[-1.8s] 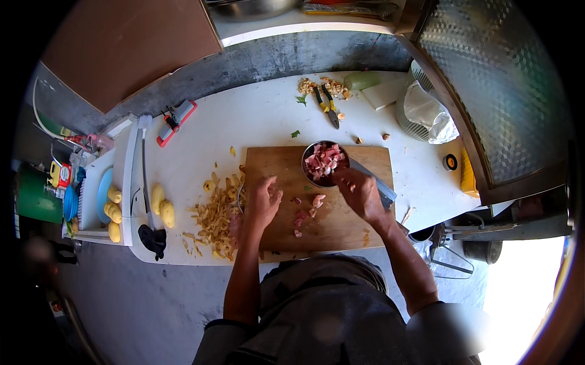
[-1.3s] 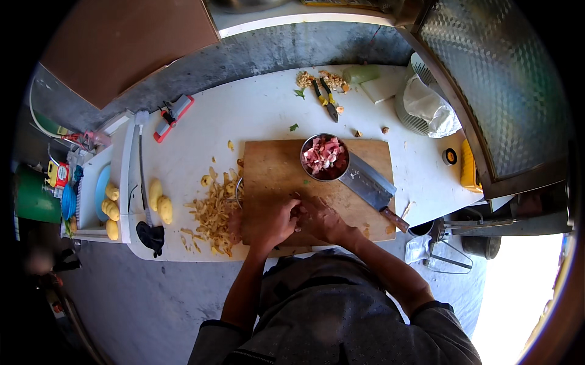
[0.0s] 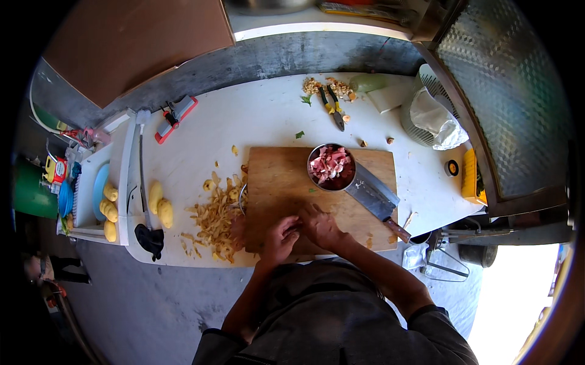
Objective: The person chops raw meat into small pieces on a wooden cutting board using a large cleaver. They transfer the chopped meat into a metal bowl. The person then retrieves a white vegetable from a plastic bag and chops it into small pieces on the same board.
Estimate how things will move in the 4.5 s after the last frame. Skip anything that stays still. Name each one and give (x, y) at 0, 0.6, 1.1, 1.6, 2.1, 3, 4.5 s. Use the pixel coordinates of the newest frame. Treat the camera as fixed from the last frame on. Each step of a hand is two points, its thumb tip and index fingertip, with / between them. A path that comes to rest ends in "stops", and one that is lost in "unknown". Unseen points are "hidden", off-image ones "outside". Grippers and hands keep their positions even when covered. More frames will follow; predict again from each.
chopped raw meat pieces: hidden (328, 223) (329, 230) hidden hidden (357, 179) hidden
left hand: (296, 234)/(296, 217) (291, 227)/(289, 214) (298, 232)/(297, 219) (295, 236)/(294, 223) (293, 236)/(291, 224) (318, 238)/(316, 228) (342, 222)/(345, 210)
right hand: (303, 226)/(301, 217) (330, 213)/(331, 210) (325, 232)/(322, 224) (322, 235)/(317, 225) (323, 210)/(323, 204) (352, 177)/(348, 165) (402, 316)/(401, 309)

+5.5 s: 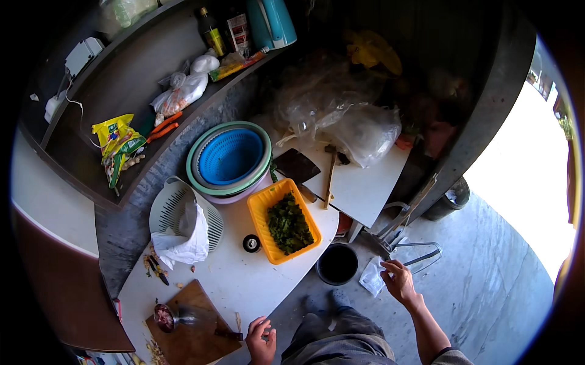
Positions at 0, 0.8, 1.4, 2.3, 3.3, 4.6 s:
trimmed white scallion stalk: hidden hidden hidden (309, 134) (294, 138) (287, 227)
large crumpled clear plastic bag: (315, 96) (315, 96) (315, 96) (320, 83) stops
left hand: (272, 331)/(269, 321) (269, 313)/(266, 304) (269, 314)/(264, 310) (303, 310)/(298, 306) (282, 317)/(274, 310) (300, 232)/(303, 231)
right hand: (383, 274)/(382, 265) (388, 279)/(388, 270) (313, 182)/(308, 173) (335, 115)/(328, 108) (307, 130)/(309, 129) (356, 168)/(343, 152)

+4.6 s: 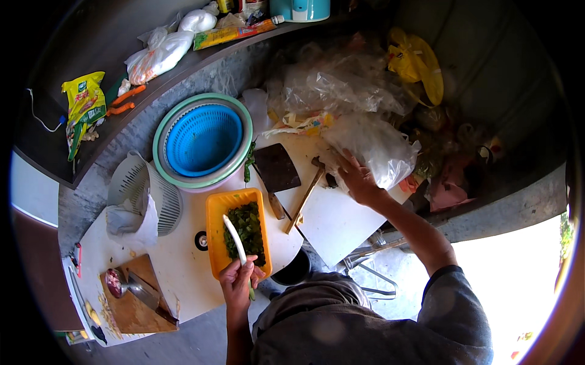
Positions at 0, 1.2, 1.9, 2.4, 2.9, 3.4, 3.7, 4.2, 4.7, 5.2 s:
trimmed white scallion stalk: (239, 248) (248, 246) (236, 258) (229, 262) (227, 271) (227, 261) (228, 258) (225, 263) (230, 251) (254, 242)
large crumpled clear plastic bag: (338, 82) (338, 82) (338, 82) (338, 82) (371, 65) (396, 68) (354, 71) stops
filled translucent plastic bag: (375, 151) (365, 153) (363, 147) stops
left hand: (250, 260)/(256, 257) (262, 258)/(265, 254) (251, 264)/(254, 261) (247, 269)/(248, 265) (244, 278)/(249, 280) (243, 271)/(243, 268) (243, 263)/(250, 269) (242, 271)/(244, 268) (249, 261)/(249, 257) (271, 257)/(271, 250)
right hand: (346, 191)/(337, 169) (353, 199)/(372, 173) (398, 194)/(393, 184) (316, 143)/(301, 108) (358, 92)/(364, 62) (372, 91)/(379, 86) (323, 123)/(325, 115) (309, 142)/(306, 133) (336, 95)/(324, 100) (338, 90)/(325, 94)

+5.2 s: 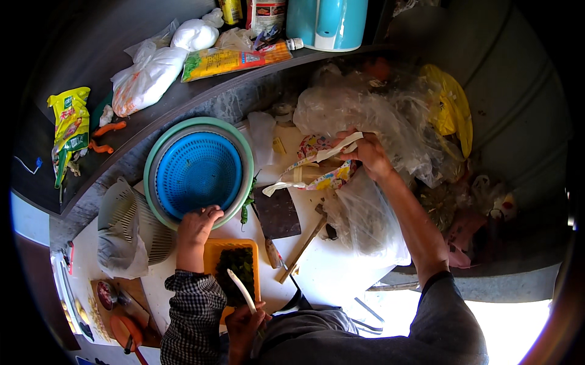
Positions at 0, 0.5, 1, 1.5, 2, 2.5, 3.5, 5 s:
trimmed white scallion stalk: (246, 295) (254, 290) (261, 238) (296, 224) (287, 216) (249, 214) (246, 218) (275, 191)
colorful patterned bag: (322, 165) (320, 165) (310, 199) (306, 219) (306, 220) (299, 226) (291, 223) (301, 219)
left hand: (262, 311)/(262, 302) (268, 305)/(269, 299) (284, 254)/(270, 250) (312, 238)/(297, 235) (297, 224)/(297, 224) (266, 221)/(265, 231) (263, 225)/(263, 232) (299, 214)/(277, 196)
right hand: (356, 133)/(340, 134) (344, 134)/(330, 131) (345, 149)/(323, 147) (306, 174)/(290, 177) (299, 178)/(286, 170) (309, 211)/(313, 206) (275, 224)/(265, 214) (303, 184)/(299, 178)

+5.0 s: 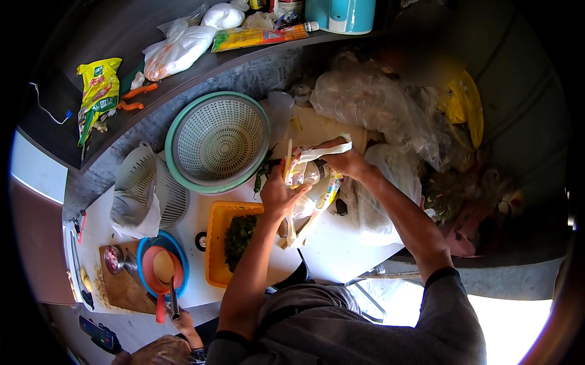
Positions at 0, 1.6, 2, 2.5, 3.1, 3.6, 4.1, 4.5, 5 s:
trimmed white scallion stalk: (289, 162) (275, 172) (274, 175) (271, 178) (272, 182) (274, 185) (303, 210) (320, 238) (323, 243)
colorful patterned bag: (311, 187) (308, 182) (307, 183) (306, 186) (306, 188) (306, 188) (312, 191) (313, 200) (313, 198)
left hand: (310, 185)/(290, 168) (283, 178)/(281, 192) (283, 182)/(281, 196) (280, 185)/(280, 198) (282, 189)/(279, 201) (284, 196)/(280, 205) (304, 222)/(297, 222) (318, 242)/(316, 234) (320, 248)/(322, 231)
right hand: (315, 157)/(311, 151) (329, 162)/(325, 151) (327, 163)/(322, 154) (325, 163)/(322, 157) (328, 166)/(319, 158) (328, 176)/(327, 162) (329, 225)/(335, 214) (327, 220)/(338, 220) (324, 219)/(335, 221)

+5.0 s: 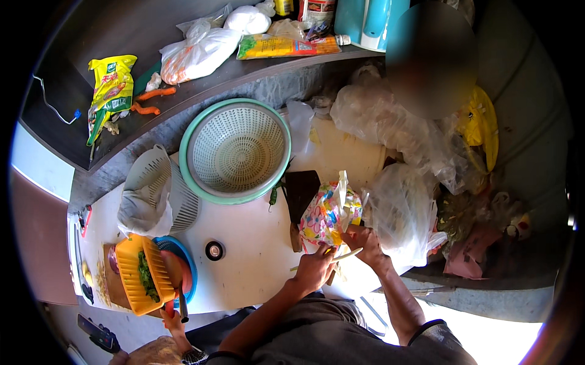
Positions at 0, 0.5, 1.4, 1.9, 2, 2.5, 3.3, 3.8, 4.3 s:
trimmed white scallion stalk: (336, 259) (338, 259) (267, 282) (264, 293) (266, 292) (267, 292) (275, 287) (267, 290) (239, 270)
white scallion stalk with roots: hidden hidden hidden hidden hidden hidden hidden (353, 163) (340, 182)
colorful patterned bag: (330, 214) (331, 216) (313, 139) (301, 124) stops
large crumpled clear plastic bag: (398, 126) (398, 126) (398, 126) (398, 126) (398, 126) (452, 139) (434, 133) stops
white plastic bag with red print: (357, 109) (357, 109) (357, 109) (357, 109) (357, 109) (382, 102) (350, 104) stops
left hand: (333, 265)/(336, 248) (333, 266)/(337, 247) (274, 284)/(271, 277) (270, 295)/(267, 288) (270, 294)/(268, 288) (275, 294)/(274, 288) (282, 291)/(280, 286) (274, 293)/(273, 288) (246, 269)/(264, 269)
right hand: (339, 236)/(349, 237) (339, 237)/(348, 234) (323, 150)/(327, 150) (308, 125)/(310, 124) (314, 125)/(316, 123) (399, 144)/(407, 123) (375, 168)/(381, 162) (347, 160)/(352, 160) (342, 164)/(345, 171)

